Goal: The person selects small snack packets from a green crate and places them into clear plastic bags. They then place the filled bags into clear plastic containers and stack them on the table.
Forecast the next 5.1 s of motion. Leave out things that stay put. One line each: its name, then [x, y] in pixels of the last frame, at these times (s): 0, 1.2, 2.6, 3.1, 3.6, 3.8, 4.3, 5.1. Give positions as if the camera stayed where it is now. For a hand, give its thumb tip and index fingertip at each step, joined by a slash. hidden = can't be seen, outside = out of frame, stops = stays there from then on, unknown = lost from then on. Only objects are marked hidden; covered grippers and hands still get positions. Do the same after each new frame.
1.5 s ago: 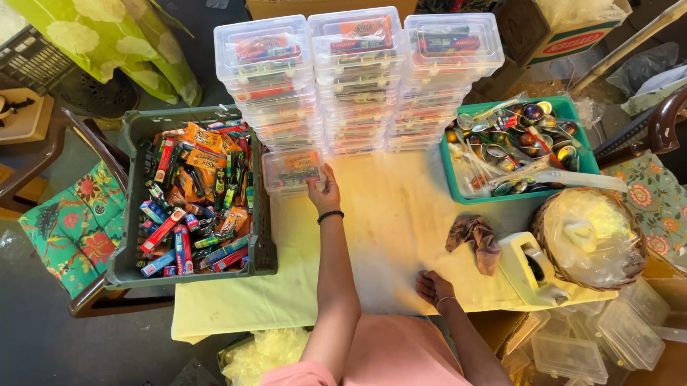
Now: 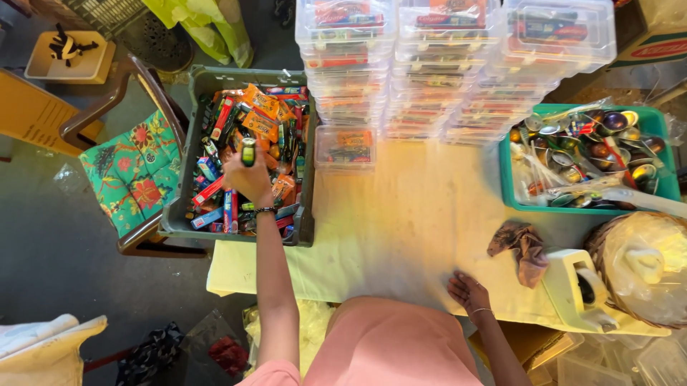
small dark green bottle: [248, 152] hidden [436, 258] [420, 245] [404, 219] stops
small orange packet: hidden hidden hidden [425, 266] [442, 263] [441, 259] stops
red and blue toothpaste carton: hidden hidden hidden hidden hidden hidden [271, 200] [227, 198]
left hand: [256, 141]/[245, 161] [219, 166]/[234, 172] [302, 209]/[287, 207] [252, 195]/[248, 203] [294, 208]/[279, 189] [288, 219]/[288, 205] [272, 220]/[278, 212] [229, 211]/[219, 182]
right hand: [462, 275]/[456, 273] [462, 275]/[456, 274] [438, 240]/[431, 233] [430, 254]/[438, 243] [453, 248]/[450, 239] [453, 242]/[450, 236] [449, 237]/[443, 231] [452, 236]/[436, 231]

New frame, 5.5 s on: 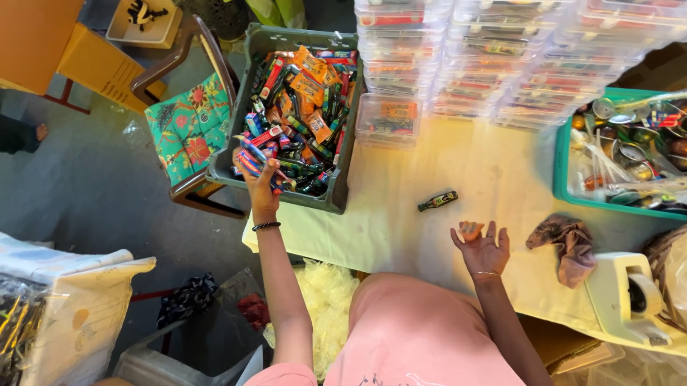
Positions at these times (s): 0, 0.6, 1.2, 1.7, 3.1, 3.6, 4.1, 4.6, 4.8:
small orange packet: [470, 231] [458, 220] [451, 232] stops
slim light blue box: [258, 172] [310, 194] [386, 225] [456, 241] [442, 222] stops
red and blue toothpaste carton: [264, 161] [322, 181] [403, 223] [452, 249] [470, 238] [472, 216] [485, 212] [489, 225] [486, 231]
small red and white toothpaste tube: [667, 121] [667, 121] [667, 121] [667, 121] [667, 121] [659, 137] [665, 155] [557, 215] [549, 226]
left hand: [268, 159]/[248, 148] [331, 188]/[333, 163] [407, 232]/[415, 211] [455, 253]/[456, 223] [468, 243]/[479, 229] [472, 217]/[486, 204] [487, 217]/[496, 193] [482, 233]/[496, 200] [480, 240]/[497, 208]
right hand: [501, 229]/[489, 221] [490, 238]/[480, 228] [465, 249]/[469, 231] [462, 248]/[462, 242] [576, 181]/[572, 181] [629, 143]/[643, 138] [634, 186]/[646, 181] [530, 241]/[532, 231] [527, 245]/[528, 234]

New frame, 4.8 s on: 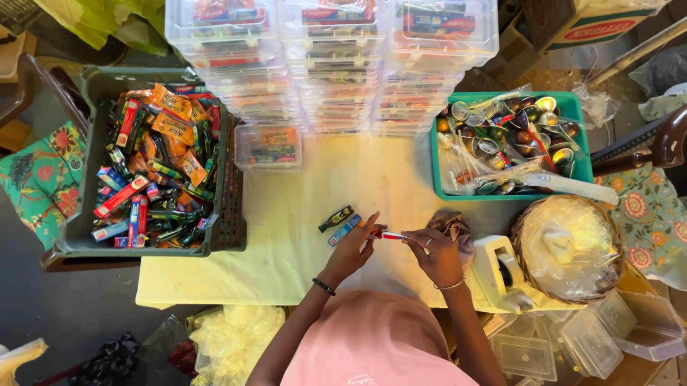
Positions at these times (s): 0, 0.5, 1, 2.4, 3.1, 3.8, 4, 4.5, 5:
red and blue toothpaste carton: [372, 234] [377, 270] [376, 265] [359, 270] [387, 274] [378, 275] [387, 279] stops
left hand: [371, 243]/[376, 211] [379, 270]/[390, 249] [383, 263]/[382, 244] [375, 253]/[377, 255] [399, 262]/[407, 255] [392, 266]/[402, 255] [395, 267]/[395, 277] [402, 277]/[403, 258] [403, 283]/[400, 260]
right hand: [407, 240]/[405, 230] [383, 252]/[384, 246] [389, 249]/[387, 248] [462, 276]/[466, 263] [505, 311]/[506, 306] [497, 315]/[494, 312] [515, 316]/[518, 313] [460, 293]/[463, 280] [405, 261]/[402, 253]

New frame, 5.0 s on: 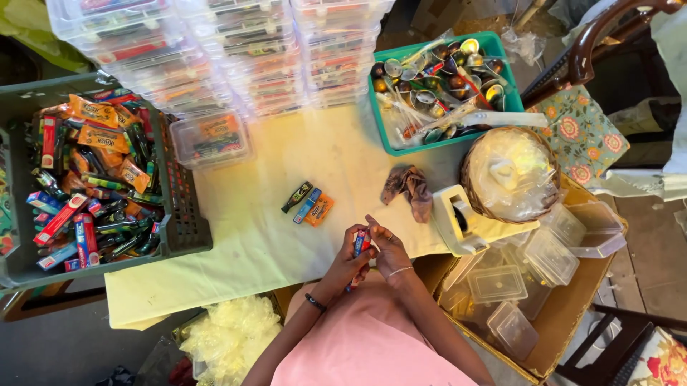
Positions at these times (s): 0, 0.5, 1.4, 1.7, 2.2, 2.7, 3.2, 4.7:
red and blue toothpaste carton: [359, 252] [362, 249] [362, 252] [361, 249] [355, 241] [358, 245] [343, 242] [354, 217]
left hand: [373, 251]/[366, 230] [369, 257]/[350, 219] [372, 259]/[366, 234] [373, 256]/[366, 233] [366, 248]/[357, 227] [367, 251]/[360, 229] [349, 218]/[353, 221] [351, 217]/[356, 211]
right hand: [373, 230]/[368, 223] [369, 228]/[371, 212] [373, 241]/[372, 233] [370, 244]/[371, 234] [379, 249]/[382, 218] [381, 233]/[372, 224] [365, 248]/[352, 227] [362, 220]/[360, 211]

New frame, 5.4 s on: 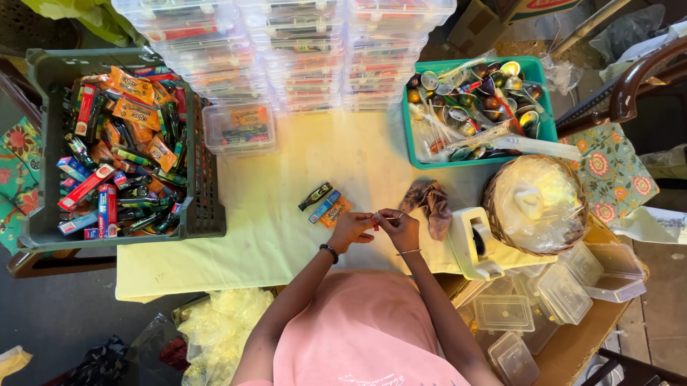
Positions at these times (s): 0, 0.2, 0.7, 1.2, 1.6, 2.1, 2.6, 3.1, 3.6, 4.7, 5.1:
right hand: [379, 216]/[382, 210] [380, 215]/[382, 212] [376, 224]/[376, 218] [378, 227]/[376, 221] [379, 223]/[381, 224] [481, 253]/[487, 249] [492, 268]/[487, 267] [490, 284]/[488, 282] [499, 274]/[502, 272] [400, 241]/[394, 240] [378, 224]/[375, 227]

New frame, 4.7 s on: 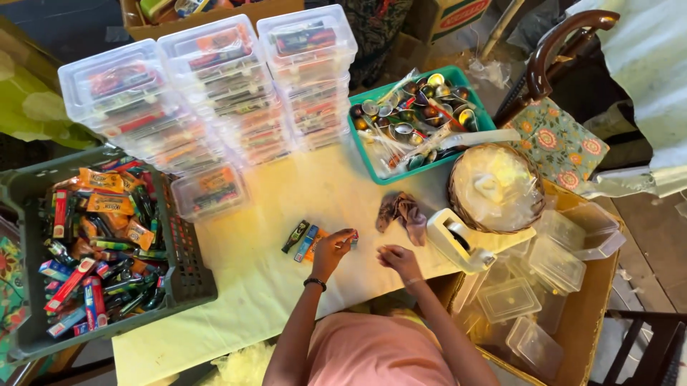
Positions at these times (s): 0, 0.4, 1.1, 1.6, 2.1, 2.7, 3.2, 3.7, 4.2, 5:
red and blue toothpaste carton: [351, 240] [351, 242] [353, 242] [349, 246] [354, 248] [335, 242] [332, 247] [320, 265] [312, 258] [308, 254]
left hand: [350, 240]/[354, 231] [351, 241]/[354, 231] [356, 241]/[358, 230] [357, 244]/[349, 227] [352, 248]/[358, 238] [334, 242]/[333, 234] [325, 238]/[324, 228] [316, 243]/[322, 233] [301, 234]/[308, 229] [288, 242]/[292, 237]
right hand: [384, 249]/[380, 250] [359, 239]/[358, 244] [359, 233]/[361, 241] [359, 239]/[362, 248] [360, 243]/[361, 248] [344, 243]/[344, 245] [333, 240]/[335, 242] [327, 244]/[335, 248] [319, 259]/[321, 256] [317, 264]/[318, 255]

